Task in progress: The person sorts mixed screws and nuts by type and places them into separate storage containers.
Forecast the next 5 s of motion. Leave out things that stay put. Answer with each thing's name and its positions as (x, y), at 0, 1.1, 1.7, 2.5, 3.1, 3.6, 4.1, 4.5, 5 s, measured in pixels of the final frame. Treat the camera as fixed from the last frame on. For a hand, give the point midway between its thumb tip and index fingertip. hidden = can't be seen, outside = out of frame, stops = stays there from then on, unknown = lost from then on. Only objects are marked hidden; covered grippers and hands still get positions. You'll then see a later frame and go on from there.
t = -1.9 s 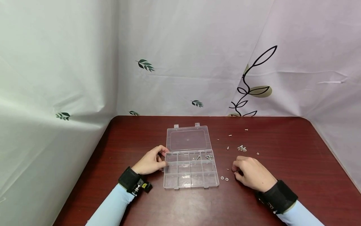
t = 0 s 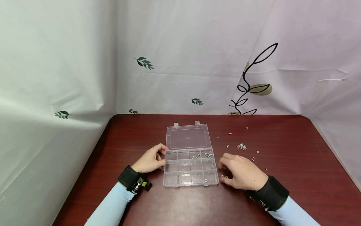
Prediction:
silver metal nut: (222, 176) (223, 176) (221, 172) (215, 176) (210, 179) stops
right hand: (223, 177) (228, 178) (227, 174) (210, 173) (225, 181) (231, 180) (232, 179) (231, 181) (227, 177)

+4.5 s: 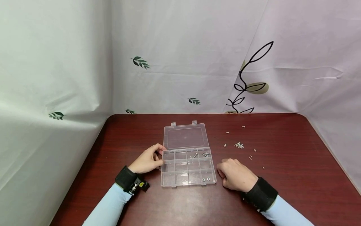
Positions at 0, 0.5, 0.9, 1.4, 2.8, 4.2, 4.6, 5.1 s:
silver metal nut: (223, 177) (218, 176) (215, 176) stops
small silver nut: (255, 150) (255, 150) (255, 150) (255, 150) hidden (252, 153) (252, 153) (247, 152)
right hand: (229, 180) (224, 176) (219, 177) (213, 177) (249, 150) (257, 156) (257, 155) (253, 155)

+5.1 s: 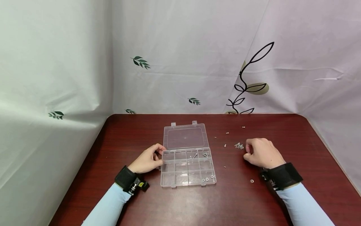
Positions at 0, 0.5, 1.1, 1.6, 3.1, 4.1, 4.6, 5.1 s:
small silver nut: (247, 153) (225, 164) (219, 171) (214, 177) stops
silver metal nut: (252, 181) hidden hidden hidden (249, 183) (210, 175) hidden hidden
right hand: (253, 155) (231, 167) (214, 173) (232, 162) (254, 186) (215, 177) (205, 174) (243, 146)

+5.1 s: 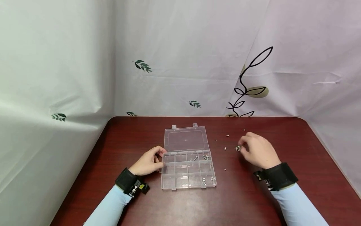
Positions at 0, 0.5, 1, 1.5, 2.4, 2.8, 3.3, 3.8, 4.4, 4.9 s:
small silver nut: hidden (243, 151) (244, 152) (240, 152) (210, 176) (205, 181) stops
right hand: (243, 149) (248, 154) (249, 155) (245, 155) (215, 178) (205, 177) (236, 147) (244, 150) (244, 153) (245, 155)

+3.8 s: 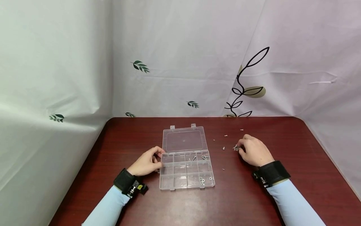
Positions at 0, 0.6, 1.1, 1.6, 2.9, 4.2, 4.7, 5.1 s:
small silver nut: hidden (238, 151) (239, 152) (237, 154) (210, 184) stops
right hand: (242, 149) (242, 153) (243, 155) (242, 156) (217, 163) (245, 159) (247, 158) (241, 160)

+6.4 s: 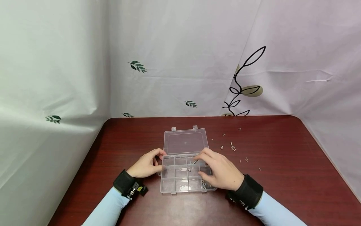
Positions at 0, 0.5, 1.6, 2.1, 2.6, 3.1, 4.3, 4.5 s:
short silver screw: (222, 147) hidden (224, 159) (222, 160) (208, 163) hidden (196, 172) (196, 172)
right hand: (198, 168) (216, 153) (229, 161) (226, 162) (212, 165) (195, 175) (229, 144) (233, 145)

